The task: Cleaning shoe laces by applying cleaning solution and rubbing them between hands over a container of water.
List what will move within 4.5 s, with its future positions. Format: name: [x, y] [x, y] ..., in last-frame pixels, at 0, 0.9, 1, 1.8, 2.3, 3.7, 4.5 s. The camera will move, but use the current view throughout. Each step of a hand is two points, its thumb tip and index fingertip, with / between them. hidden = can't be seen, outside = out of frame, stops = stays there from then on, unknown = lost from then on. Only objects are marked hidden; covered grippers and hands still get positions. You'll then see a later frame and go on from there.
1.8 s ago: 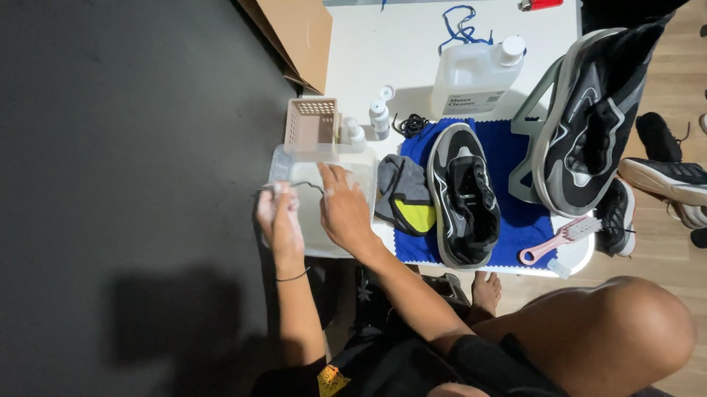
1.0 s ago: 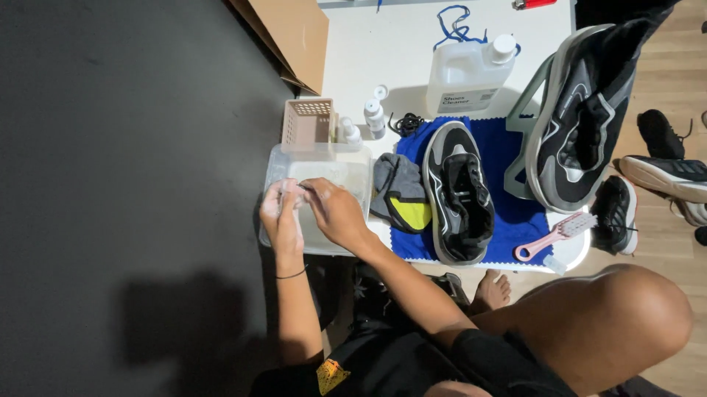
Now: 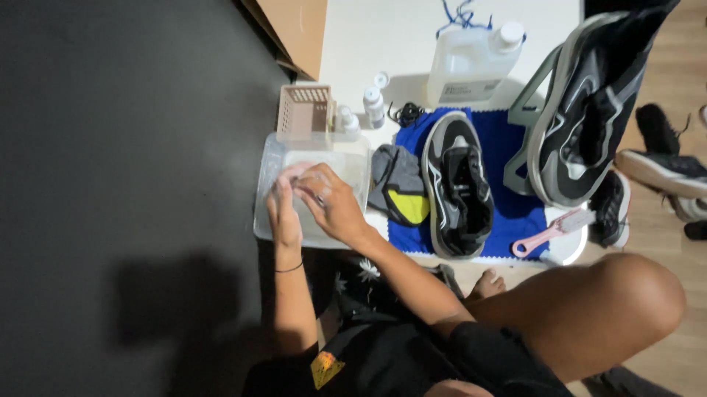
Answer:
black shoelace: [296, 184] [286, 203] [286, 202] [298, 204] [308, 202] [304, 202] [295, 191]
left hand: [283, 175]/[307, 168] [256, 179]/[251, 180] [265, 177]/[264, 183] [266, 183]/[270, 201] [288, 182]/[304, 213] [269, 177]/[293, 204] [268, 164]/[292, 176]
right hand: [297, 191]/[296, 187] [295, 205]/[302, 207] [296, 202]/[301, 206] [301, 207]/[308, 208] [320, 186]/[317, 200] [311, 202]/[323, 214] [307, 188]/[307, 188]

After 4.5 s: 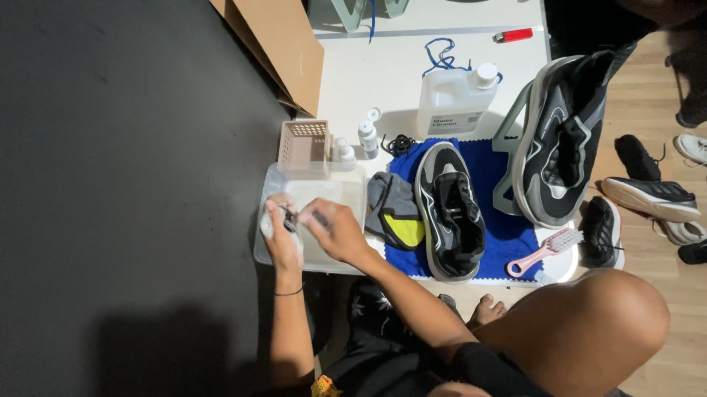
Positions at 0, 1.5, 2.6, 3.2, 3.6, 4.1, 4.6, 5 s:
black shoelace: [292, 221] [292, 229] [297, 224] [289, 226] [294, 224] [328, 214] [327, 220] [324, 224]
left hand: [266, 197]/[289, 206] [263, 199]/[266, 214] [271, 198]/[292, 220] [269, 204]/[287, 209] [280, 204]/[304, 190] [297, 201]/[314, 189] [272, 193]/[277, 174] [250, 201]/[259, 169]
right hand: [303, 217]/[304, 217] [302, 231]/[307, 237] [299, 227]/[302, 219] [298, 235]/[297, 222] [302, 239]/[298, 214] [322, 204]/[314, 218] [321, 197]/[329, 226] [315, 203]/[306, 199]

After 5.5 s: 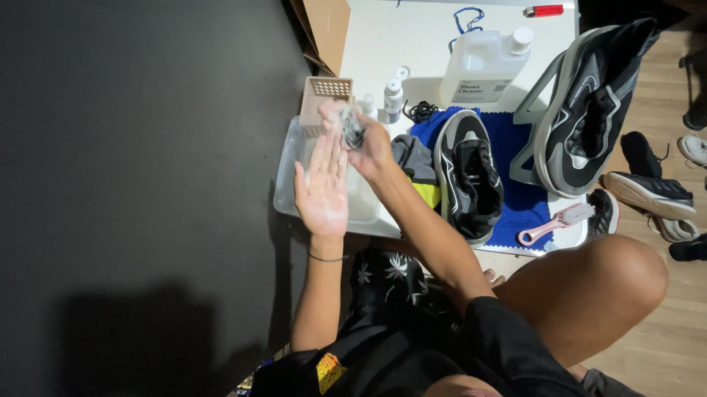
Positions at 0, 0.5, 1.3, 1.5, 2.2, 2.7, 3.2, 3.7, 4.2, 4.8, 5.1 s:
black shoelace: [351, 129] [349, 157] hidden hidden hidden [317, 172] [333, 140] [306, 178] [327, 158] [353, 133] [356, 154]
left hand: [293, 159]/[320, 133] [255, 145]/[289, 112] [301, 139]/[302, 111] [311, 144]/[329, 124] [277, 125]/[314, 85] [292, 153]/[284, 128] [301, 152]/[326, 127] [298, 147]/[328, 122] [278, 128]/[296, 119] [315, 154]/[331, 123] [321, 154]/[342, 134]
right hand: [358, 108]/[339, 109] [354, 135]/[345, 138] [313, 149]/[304, 112] [319, 155]/[300, 119] [297, 194]/[291, 186] [309, 184]/[303, 172] [325, 119]/[310, 113] [302, 170]/[302, 159] [306, 166]/[283, 136] [362, 106]/[345, 91] [345, 98]/[360, 132]

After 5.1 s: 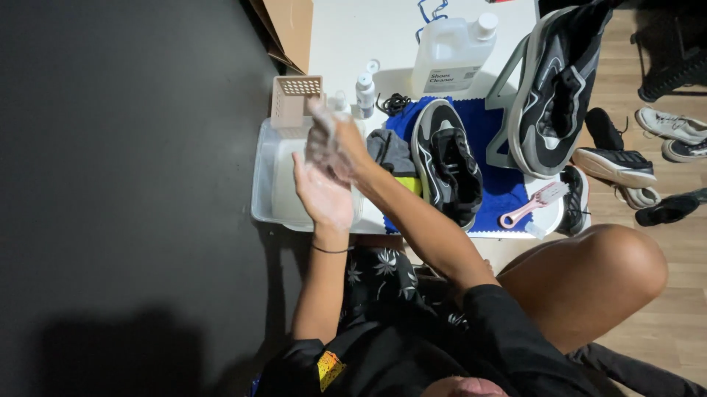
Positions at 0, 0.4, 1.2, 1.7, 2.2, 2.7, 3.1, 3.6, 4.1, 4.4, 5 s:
black shoelace: [329, 152] hidden hidden hidden [304, 176] [358, 153] [338, 159] [312, 168] [312, 149] [311, 137] [318, 124]
left hand: [294, 156]/[313, 133] [280, 157]/[294, 136] [274, 169]/[283, 142] [292, 177]/[299, 155] [307, 142]/[299, 119] [336, 185]/[332, 172] [321, 175]/[321, 166] [250, 159]/[235, 111] [260, 164]/[287, 134] [251, 174]/[301, 133] [306, 160]/[308, 137]
right hand: [311, 95]/[331, 129] [281, 144]/[263, 106] [259, 157]/[253, 110] [304, 166]/[299, 136] [316, 151]/[314, 124] [376, 119]/[368, 102] [315, 152]/[317, 177] [322, 141]/[296, 141] [319, 211]/[270, 141] [307, 145]/[308, 120] [303, 135]/[294, 113]

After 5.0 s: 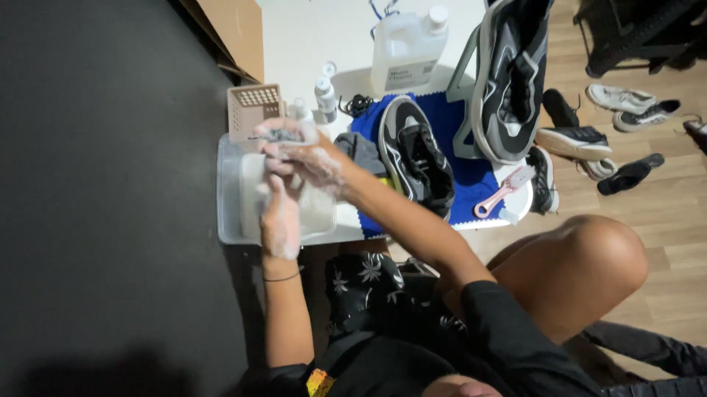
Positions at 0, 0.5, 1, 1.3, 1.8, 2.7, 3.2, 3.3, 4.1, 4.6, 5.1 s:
black shoelace: [283, 137] [286, 169] hidden hidden hidden [289, 192] [289, 156] [286, 155] [294, 145] [378, 68] hidden
left hand: [275, 174]/[275, 150] [302, 165]/[292, 151] [297, 167]/[286, 168] [278, 159]/[295, 181] [272, 169]/[272, 161] [279, 192]/[282, 189] [275, 176]/[266, 171] [276, 175]/[263, 168] [283, 162]/[234, 138] [282, 162]/[246, 140] [280, 161]/[248, 143]
right hand: [269, 149]/[257, 128] [284, 165]/[248, 161] [293, 194]/[305, 186] [293, 211]/[300, 209] [311, 182]/[299, 171] [300, 198]/[266, 164] [286, 164]/[279, 162] [285, 162]/[277, 161] [283, 161]/[275, 143] [387, 77]/[373, 73] [436, 79]/[427, 72]

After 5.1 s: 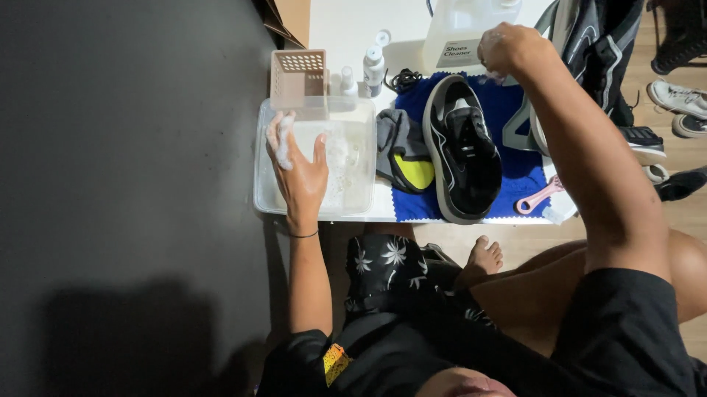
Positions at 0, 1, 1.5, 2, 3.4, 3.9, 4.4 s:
gray and yellow cloth: [404, 150] [404, 150] [404, 150] [404, 150] [404, 150] [415, 136] [447, 112]
left hand: [323, 139]/[294, 116] [325, 135]/[297, 111] [324, 131]/[290, 98] [327, 135]/[293, 99] [334, 129]/[311, 111] [328, 124]/[306, 104] [332, 132]/[311, 112]
right hand: [494, 65]/[485, 56] [471, 74]/[435, 76] [477, 95]/[460, 77] [454, 130]/[458, 127] [421, 114]/[410, 106] [414, 120]/[400, 105] [432, 92]/[411, 88]

